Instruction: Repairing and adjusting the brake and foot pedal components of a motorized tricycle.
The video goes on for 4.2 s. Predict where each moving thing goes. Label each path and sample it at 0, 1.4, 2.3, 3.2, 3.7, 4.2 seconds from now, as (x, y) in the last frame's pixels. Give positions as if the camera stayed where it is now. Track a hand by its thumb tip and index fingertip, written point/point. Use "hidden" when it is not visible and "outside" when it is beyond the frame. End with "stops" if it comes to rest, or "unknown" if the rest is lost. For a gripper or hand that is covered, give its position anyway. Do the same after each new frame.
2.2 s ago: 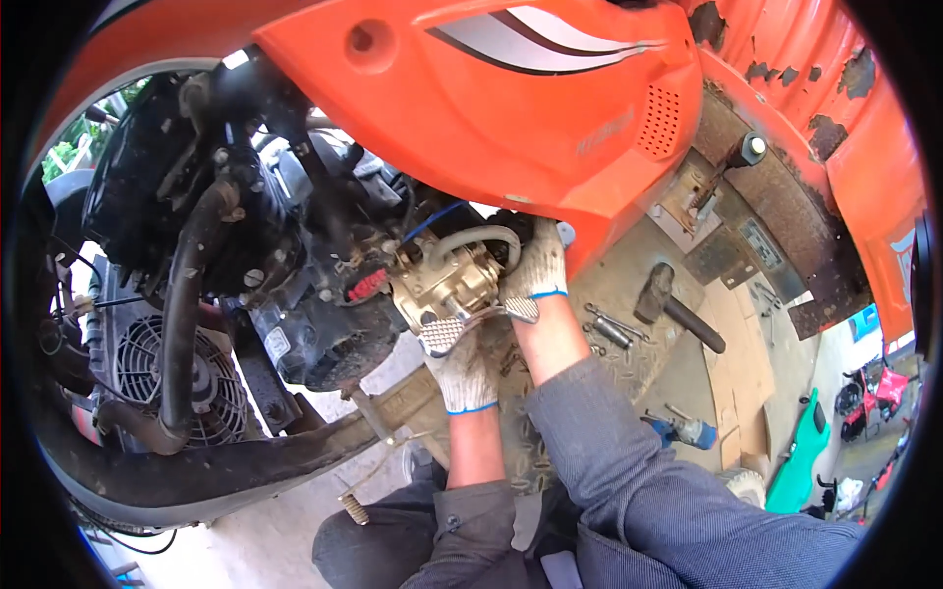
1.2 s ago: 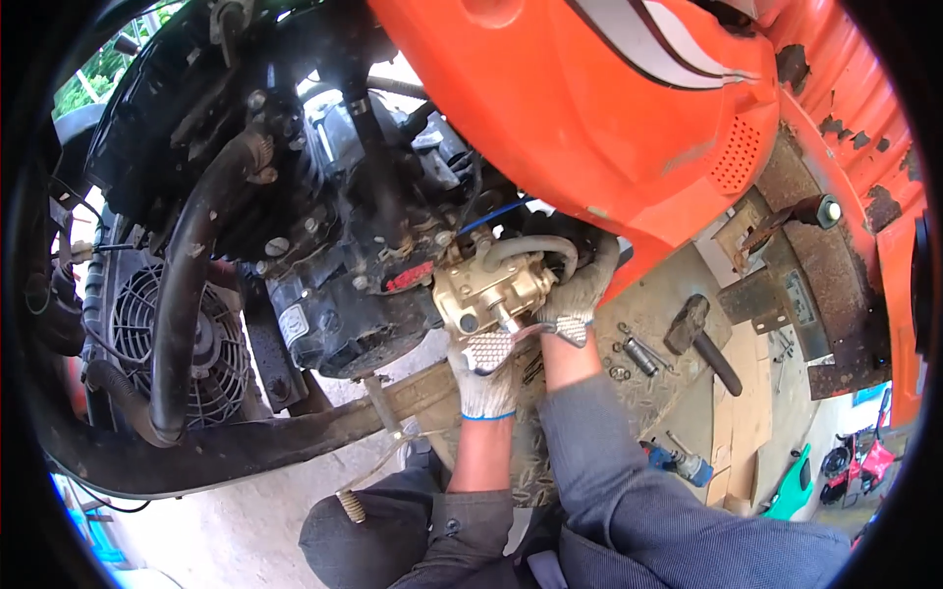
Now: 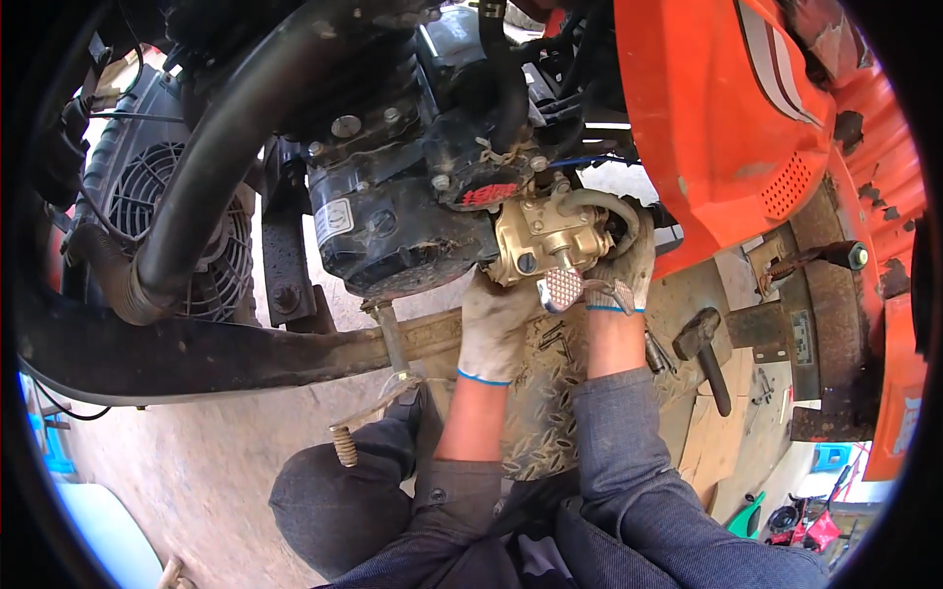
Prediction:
short sledge hammer with dark handle: (706, 350) (705, 343) (691, 373) (648, 302) (648, 303) (654, 295)
brass gearbox with chrome rocker pedal: (550, 240) (548, 229) (531, 235) (534, 239) stops
left hand: (539, 267)/(523, 235) (523, 273)/(517, 248) (472, 256)/(505, 229) (491, 285)/(501, 237) (493, 282)/(491, 241) (484, 278)/(498, 239)
right hand: (632, 198)/(616, 195) (716, 314)/(723, 307) (692, 404)/(704, 384) (648, 337)/(668, 298) (659, 340)/(674, 292) (665, 322)/(682, 274)

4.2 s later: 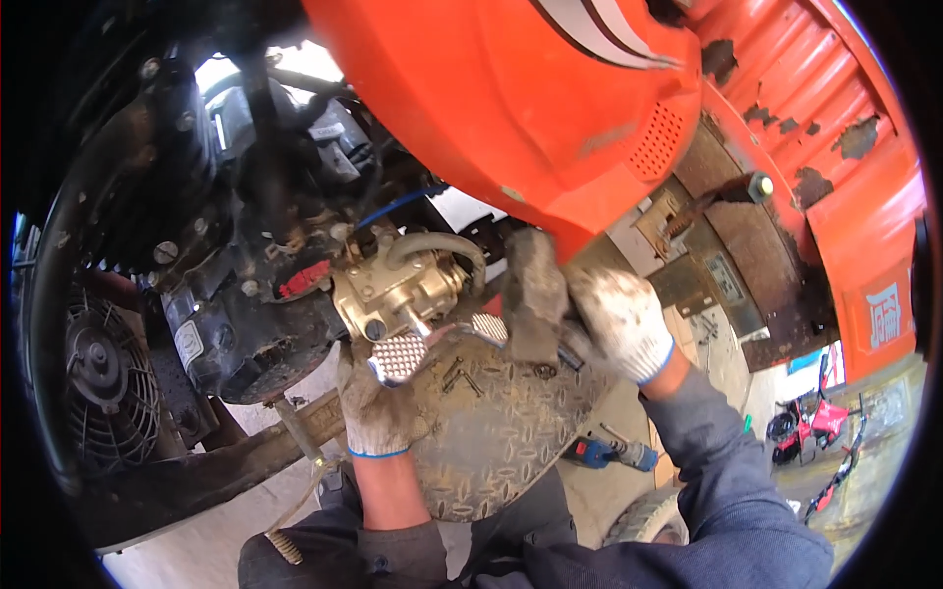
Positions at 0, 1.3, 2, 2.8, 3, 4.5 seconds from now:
short sledge hammer with dark handle: (542, 302) (542, 333) (523, 298) (549, 348) (547, 323) (629, 334)
brass gearbox with chrome rocker pedal: (398, 294) (394, 296) (382, 300) (376, 289) (378, 290) (369, 274)
left hand: (356, 347)/(361, 300) (351, 332)/(358, 298) (346, 348)/(355, 305) (359, 342)/(362, 310) (360, 339)/(357, 303) (351, 327)/(352, 312)
right hand: (561, 327)/(563, 273) (563, 365)/(559, 314) (542, 343)/(543, 286) (557, 379)/(563, 326) (565, 371)/(569, 318) (408, 340)/(412, 323)

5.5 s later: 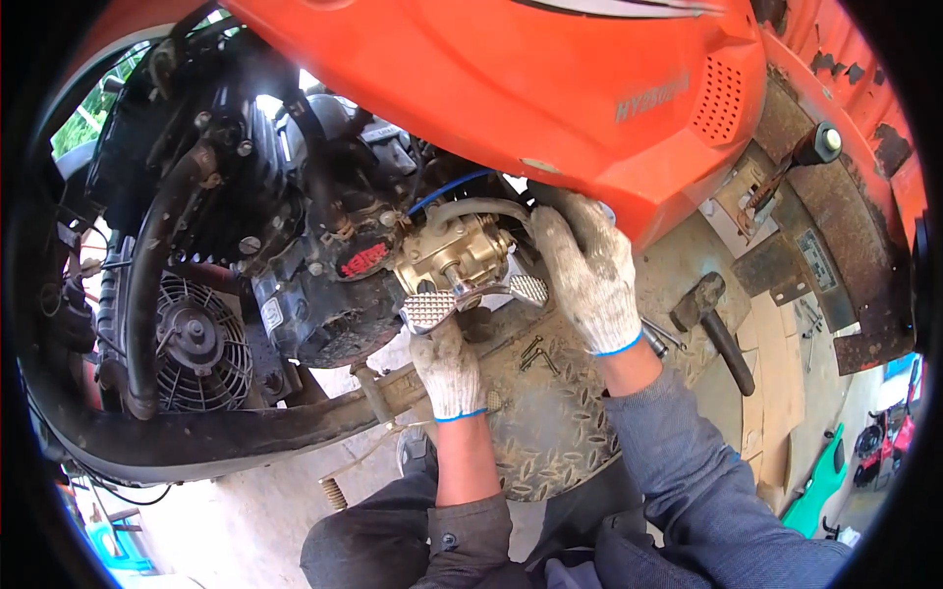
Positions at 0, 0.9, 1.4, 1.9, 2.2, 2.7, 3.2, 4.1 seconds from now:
grey rubber hose: (489, 205) (453, 277) (468, 296) stops
left hand: (433, 302)/(433, 287) (438, 333)/(375, 290) (455, 321)/(355, 258) (471, 390)/(464, 359) (532, 416)/(537, 397) unknown
right hand: (546, 226)/(541, 202) (467, 376)/(476, 320) (603, 423)/(604, 407) (638, 344)/(628, 328) (623, 317)/(614, 309) (617, 330)/(603, 323) (615, 331)/(600, 323) (617, 314)/(609, 308)

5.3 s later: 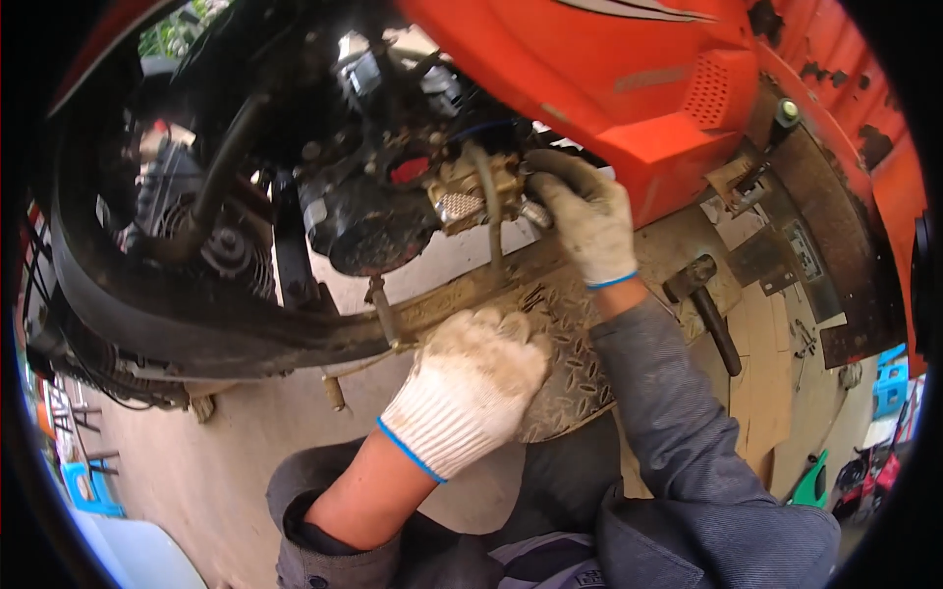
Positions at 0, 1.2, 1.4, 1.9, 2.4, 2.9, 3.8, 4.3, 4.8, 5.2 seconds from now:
left hand: (534, 374)/(521, 355) (526, 377)/(514, 357) (522, 377)/(509, 357) (523, 378)/(512, 358) (516, 384)/(511, 360) (507, 384)/(506, 360) (510, 384)/(508, 367) (509, 387)/(510, 368) (515, 387)/(509, 369) (516, 380)/(509, 363)
right hand: (544, 181)/(534, 163) (504, 153)/(493, 137) (503, 151)/(492, 136) (507, 155)/(494, 140) (505, 153)/(489, 134) (504, 148)/(494, 142) (504, 146)/(495, 132) (514, 151)/(506, 135) (586, 201)/(579, 174) (533, 164)/(527, 131)

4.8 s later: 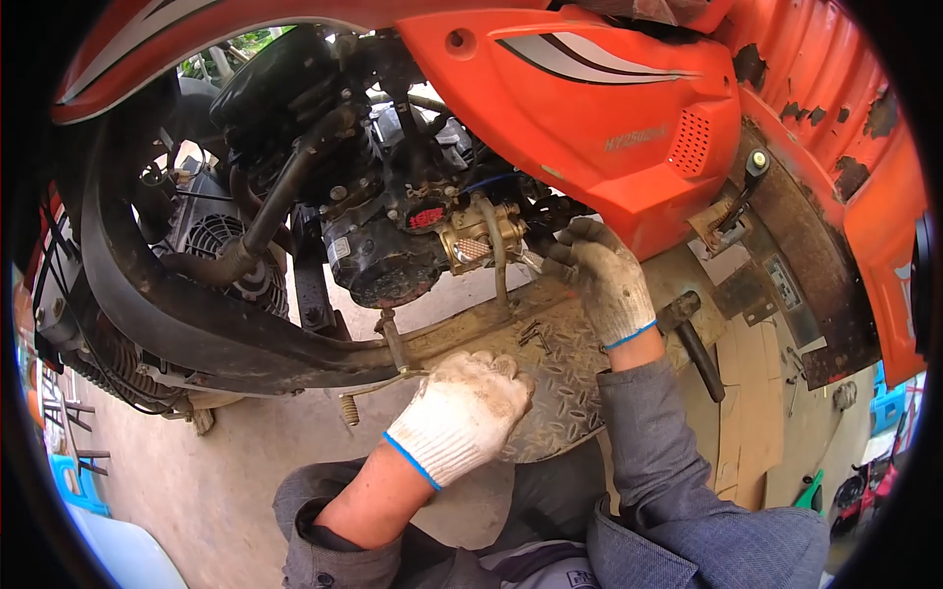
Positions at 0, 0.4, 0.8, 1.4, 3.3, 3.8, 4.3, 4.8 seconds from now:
left hand: (511, 408)/(507, 392) (513, 402)/(506, 388) (509, 404)/(505, 389) (514, 383)/(515, 366) (493, 375)/(490, 360) (488, 377)/(487, 365) (484, 383)/(483, 369) (479, 388)/(480, 374)
right hand: (577, 246)/(572, 222) (532, 213)/(527, 183) (510, 197)/(508, 186) (492, 194)/(496, 180) (491, 190)/(503, 189) (496, 195)/(503, 181) (498, 189)/(502, 184) (509, 198)/(505, 189)

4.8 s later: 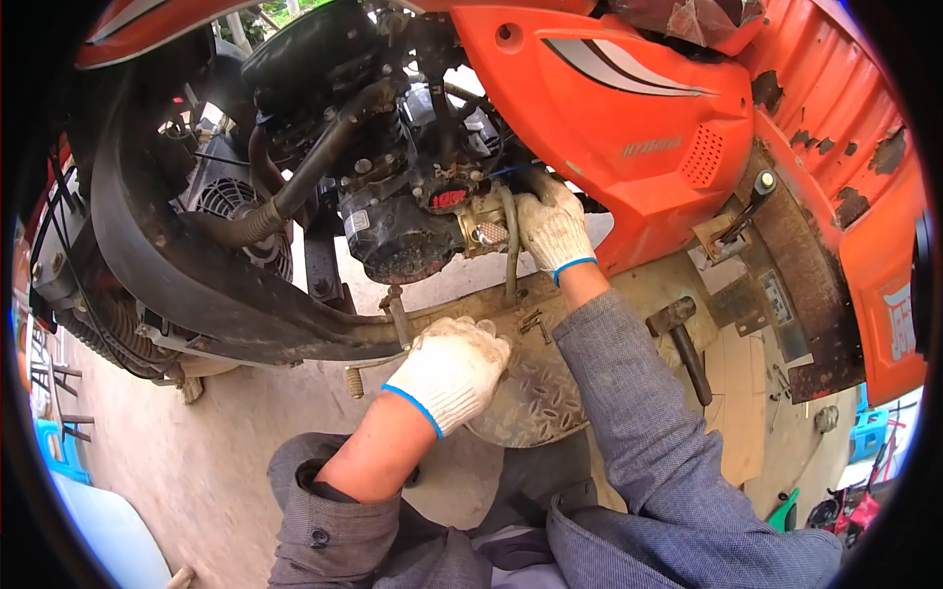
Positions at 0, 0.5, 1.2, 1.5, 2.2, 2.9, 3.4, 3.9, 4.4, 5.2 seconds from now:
left hand: (483, 370)/(484, 357) (488, 385)/(474, 365) (487, 395)/(476, 371) (485, 394)/(475, 369) (488, 396)/(478, 371) (485, 398)/(477, 373) (482, 389)/(479, 361) (483, 395)/(482, 365) (472, 383)/(478, 354) (475, 391)/(475, 362)
right hand: (525, 189)/(522, 180) (512, 200)/(508, 186) (508, 191)/(509, 177) (513, 189)/(515, 178) (512, 201)/(510, 180) (507, 195)/(504, 180) (649, 306)/(649, 291) (633, 342)/(635, 325) (608, 342)/(603, 326) (606, 350)/(615, 335)

